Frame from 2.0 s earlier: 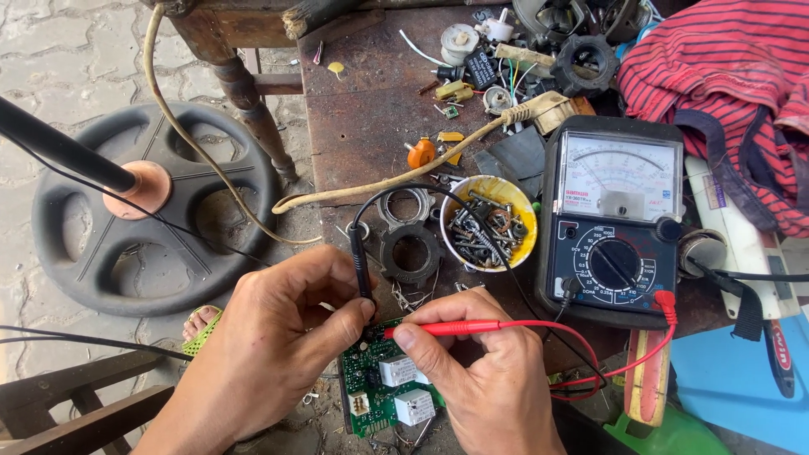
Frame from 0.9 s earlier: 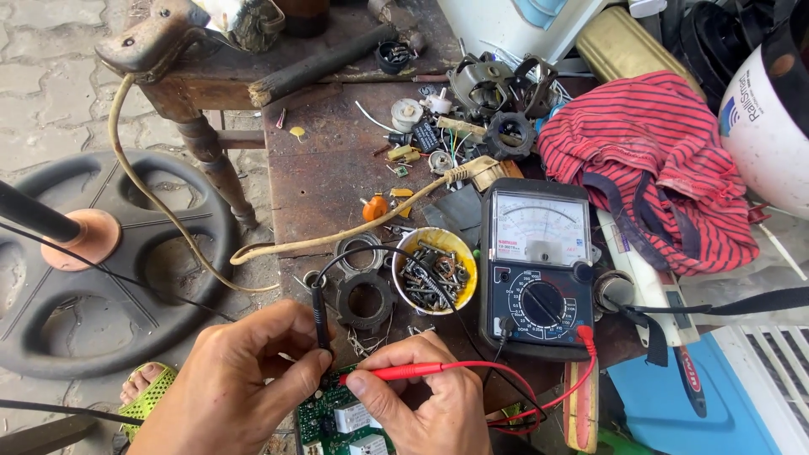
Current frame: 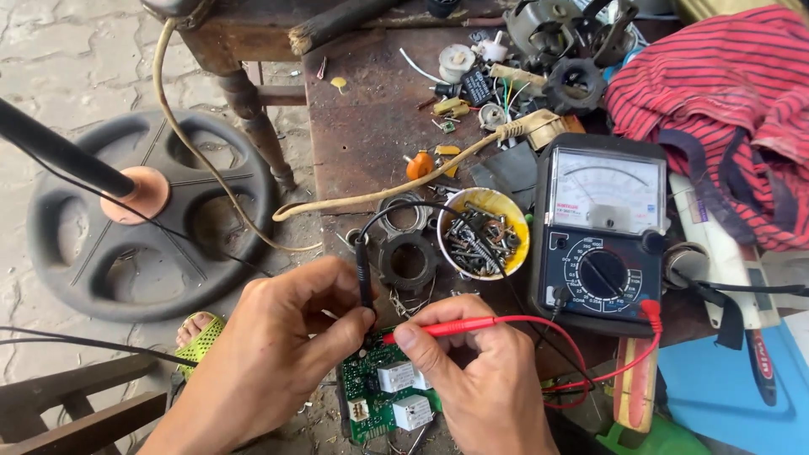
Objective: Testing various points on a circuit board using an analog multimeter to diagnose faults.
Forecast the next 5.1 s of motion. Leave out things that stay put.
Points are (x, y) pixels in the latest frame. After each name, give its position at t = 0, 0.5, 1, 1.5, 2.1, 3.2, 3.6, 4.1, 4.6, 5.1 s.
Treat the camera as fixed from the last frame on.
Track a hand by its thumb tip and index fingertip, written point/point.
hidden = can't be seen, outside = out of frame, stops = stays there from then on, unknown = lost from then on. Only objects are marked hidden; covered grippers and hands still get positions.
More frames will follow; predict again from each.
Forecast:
red multimeter probe: (445, 329) (441, 330) (437, 334) (441, 336) (442, 335) (436, 337) (474, 341) (451, 375) (430, 387) (417, 392)
black multimeter probe: (364, 281) (365, 282) (360, 286) (361, 286) (364, 288) (359, 289) (355, 285) (339, 333) (301, 348) (308, 354)
left hand: (366, 318)/(349, 332) (365, 320)/(351, 332) (364, 321)/(348, 333) (361, 321)/(348, 335) (365, 325)/(347, 336) (364, 325)/(354, 340) (355, 320)/(357, 330) (339, 366)/(318, 371) (299, 377)/(313, 376) (317, 375)/(321, 361)
right hand: (402, 331)/(410, 333) (397, 334)/(407, 334) (394, 335)/(408, 332) (396, 336)/(407, 334) (398, 335)/(409, 337) (390, 338)/(406, 337) (433, 335)/(441, 328) (406, 369)/(415, 357) (386, 380)/(394, 369) (376, 376)/(386, 370)

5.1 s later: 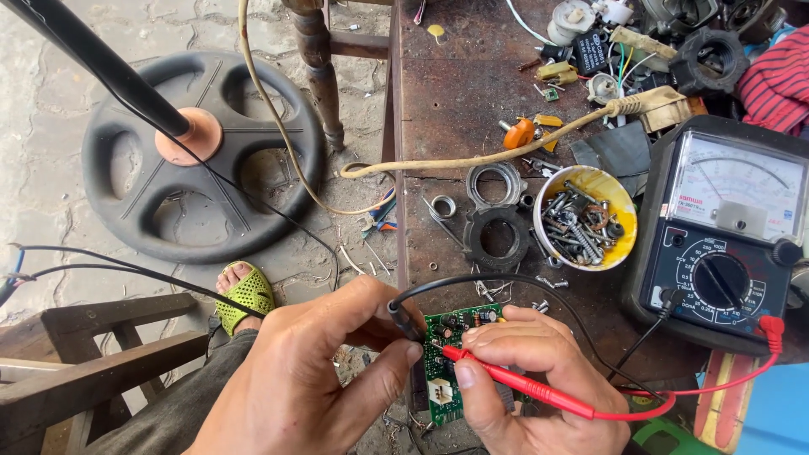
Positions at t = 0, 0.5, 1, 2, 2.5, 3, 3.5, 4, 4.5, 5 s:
black multimeter probe: (406, 322) (406, 327) (406, 330) (400, 329) (406, 332) (408, 337) (405, 337) (402, 340) (412, 336) (411, 342)
left hand: (415, 347)/(420, 333) (417, 352)/(421, 336) (415, 353)/(419, 338) (413, 352)/(416, 335) (417, 355)/(415, 342) (416, 358)/(416, 340) (418, 358)/(412, 344) (406, 358)/(413, 338) (419, 356)/(412, 341) (423, 364)/(422, 347)

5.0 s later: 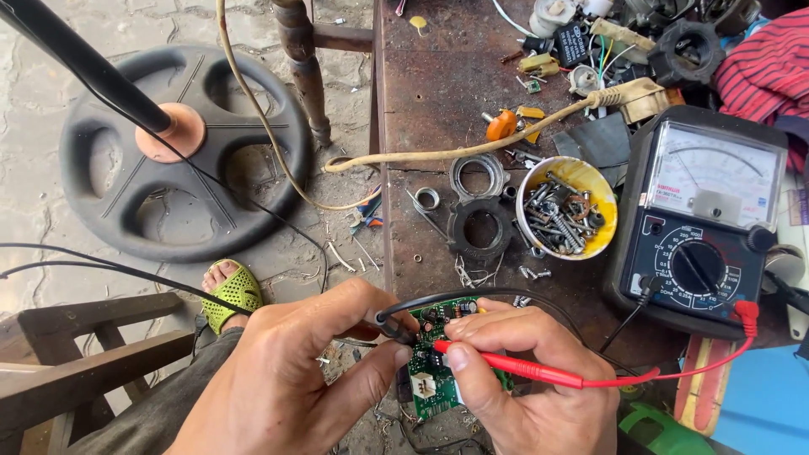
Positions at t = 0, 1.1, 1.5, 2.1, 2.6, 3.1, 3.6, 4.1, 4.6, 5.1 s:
red multimeter probe: (508, 364) (498, 365) (500, 367) (553, 384) (504, 395) (567, 362) (509, 317) (473, 377) (379, 353) (376, 352)
black multimeter probe: (396, 330) (396, 339) (396, 340) (396, 310) (399, 308) (555, 334) (504, 330) (541, 327) (507, 340) (498, 337)
left hand: (408, 352)/(407, 334) (406, 357)/(404, 329) (407, 356)/(407, 333) (399, 335)/(397, 332) (426, 326)/(433, 308) (457, 330)/(485, 304) (436, 321)/(463, 280) (458, 357)/(466, 333) (412, 362)/(411, 343) (408, 361)/(407, 335)
right hand: (456, 347)/(460, 340) (450, 349)/(458, 342) (448, 352)/(458, 343) (502, 370)/(513, 351) (532, 413)/(510, 384) (518, 356)/(519, 334) (464, 353)/(486, 270) (492, 356)/(530, 285) (471, 346)/(485, 326) (462, 350)/(476, 328)

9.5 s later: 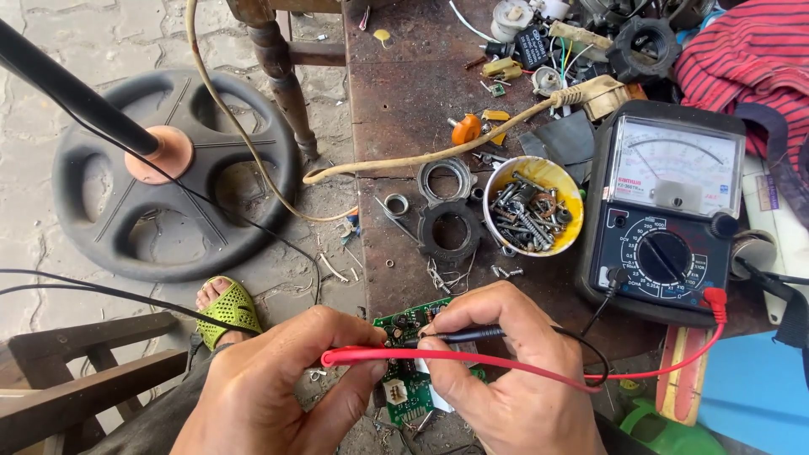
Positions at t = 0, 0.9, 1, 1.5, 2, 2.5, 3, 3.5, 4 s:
red multimeter probe: (354, 355) (564, 363) (527, 379) (505, 376) (483, 348) (472, 349) (473, 352) (465, 357) (479, 370)
black multimeter probe: (465, 335) (473, 381) (453, 383) (347, 311) (338, 327) (342, 331) (345, 337) (339, 335) (313, 334)
left hand: (381, 360)/(379, 349) (430, 380)/(409, 326) (434, 383)/(417, 369) (367, 348)/(341, 346) (360, 350)/(353, 333) (362, 355)/(353, 336) (367, 356)/(360, 341) (362, 360)/(356, 339) (342, 364)/(337, 344)
right hand: (426, 344)/(441, 331) (537, 363)/(463, 347) (505, 393)/(434, 358) (494, 390)/(430, 362) (435, 350)/(441, 346) (422, 353)/(427, 351) (420, 357)/(427, 353) (414, 361)/(422, 357) (432, 367)/(439, 353)

